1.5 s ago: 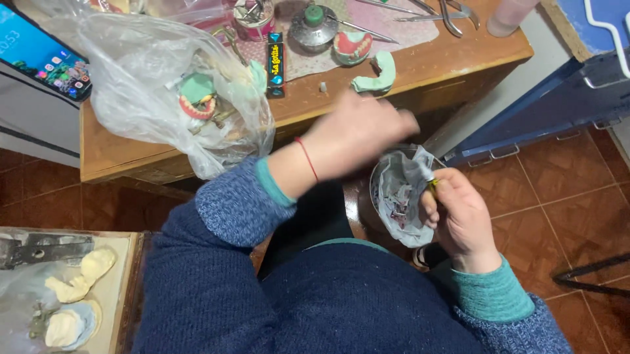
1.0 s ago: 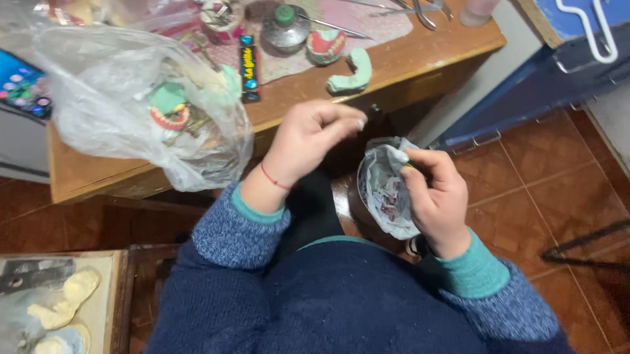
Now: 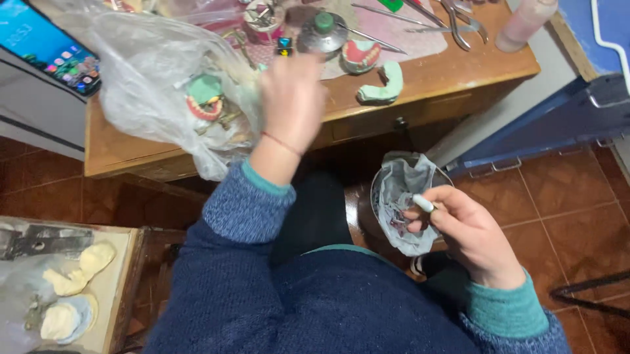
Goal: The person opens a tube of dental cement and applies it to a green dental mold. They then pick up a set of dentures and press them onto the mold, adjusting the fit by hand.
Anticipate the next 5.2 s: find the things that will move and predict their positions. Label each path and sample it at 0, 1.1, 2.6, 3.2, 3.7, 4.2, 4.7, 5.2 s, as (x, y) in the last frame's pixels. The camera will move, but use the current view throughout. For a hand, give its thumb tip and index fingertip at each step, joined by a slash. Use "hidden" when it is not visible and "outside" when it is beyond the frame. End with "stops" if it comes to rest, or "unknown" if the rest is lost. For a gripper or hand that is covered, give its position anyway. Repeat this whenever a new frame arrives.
small yellow glue tube: (432, 208) (511, 171) hidden hidden hidden hidden hidden hidden
small translucent tube cap: (421, 202) (557, 171) hidden hidden hidden hidden hidden hidden
black and red La Gotita glue box: (285, 49) (453, 183) (428, 175) outside hidden hidden hidden hidden
left hand: (319, 86)/(320, 60) (439, 199)/(464, 167) (435, 205)/(448, 178) (348, 218)/(353, 202) (322, 195)/(333, 191) (338, 208)/(341, 200) (385, 174)/(385, 161) (377, 119)/(372, 94)
right hand: (434, 213)/(420, 203) (495, 185)/(574, 175) (446, 191)/(450, 182) outside unknown

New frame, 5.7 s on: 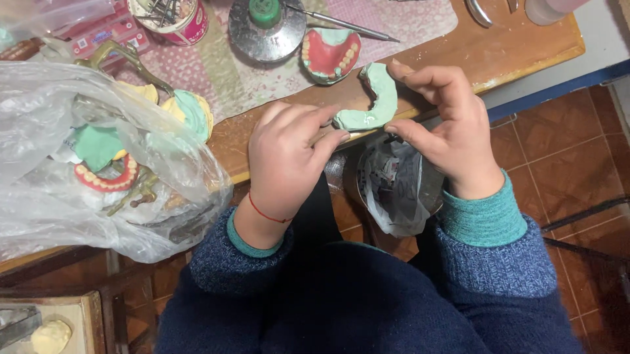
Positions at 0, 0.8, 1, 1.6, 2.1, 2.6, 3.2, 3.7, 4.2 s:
right hand: (386, 125)/(415, 81) (381, 123)/(393, 112) (382, 124)/(392, 113) (381, 127)/(385, 116) (378, 124)/(381, 115) (379, 122)/(383, 118) (379, 116)/(406, 97) (378, 118)/(404, 110) (377, 117)/(401, 105)

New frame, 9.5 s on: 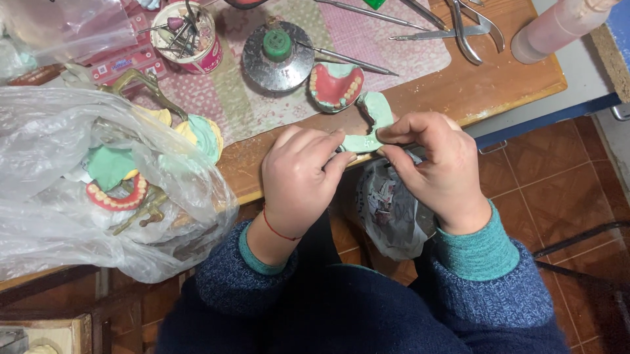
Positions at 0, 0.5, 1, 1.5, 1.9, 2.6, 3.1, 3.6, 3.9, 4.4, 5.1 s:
green horseshoe dental mold with partial denture: (374, 134) (374, 134) (373, 135) (373, 137) (377, 132) (378, 137) (378, 148) (391, 168) (409, 210) (419, 250) (425, 260)
left hand: (350, 152)/(342, 134) (349, 153)/(341, 135) (349, 154)/(341, 135) (348, 155)/(340, 136) (351, 157)/(340, 130) (353, 165)/(345, 123) (351, 167)/(343, 127) (366, 183)/(358, 154) (378, 222)/(371, 215) (398, 259)/(401, 248) (418, 275)/(420, 246)
right hand: (381, 144)/(400, 129) (380, 145)/(400, 130) (380, 145)/(397, 131) (380, 146)/(399, 130) (386, 149)/(417, 109) (379, 163)/(400, 78) (378, 167)/(382, 141) (385, 183)/(403, 165) (399, 224)/(427, 206) (411, 265)/(447, 245) (433, 276)/(451, 235)

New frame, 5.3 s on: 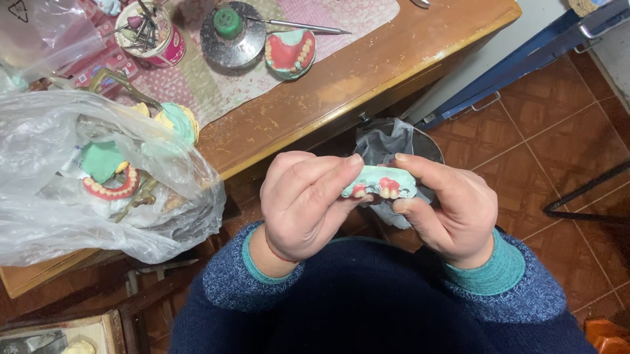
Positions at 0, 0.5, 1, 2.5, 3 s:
left hand: (369, 193)/(358, 158) (374, 195)/(360, 154) (375, 184)/(357, 133) (378, 186)/(368, 144) (372, 177)/(358, 146)
right hand: (392, 199)/(404, 157) (401, 197)/(400, 159) (409, 178)/(392, 145) (422, 159)/(398, 144) (397, 190)/(412, 142)

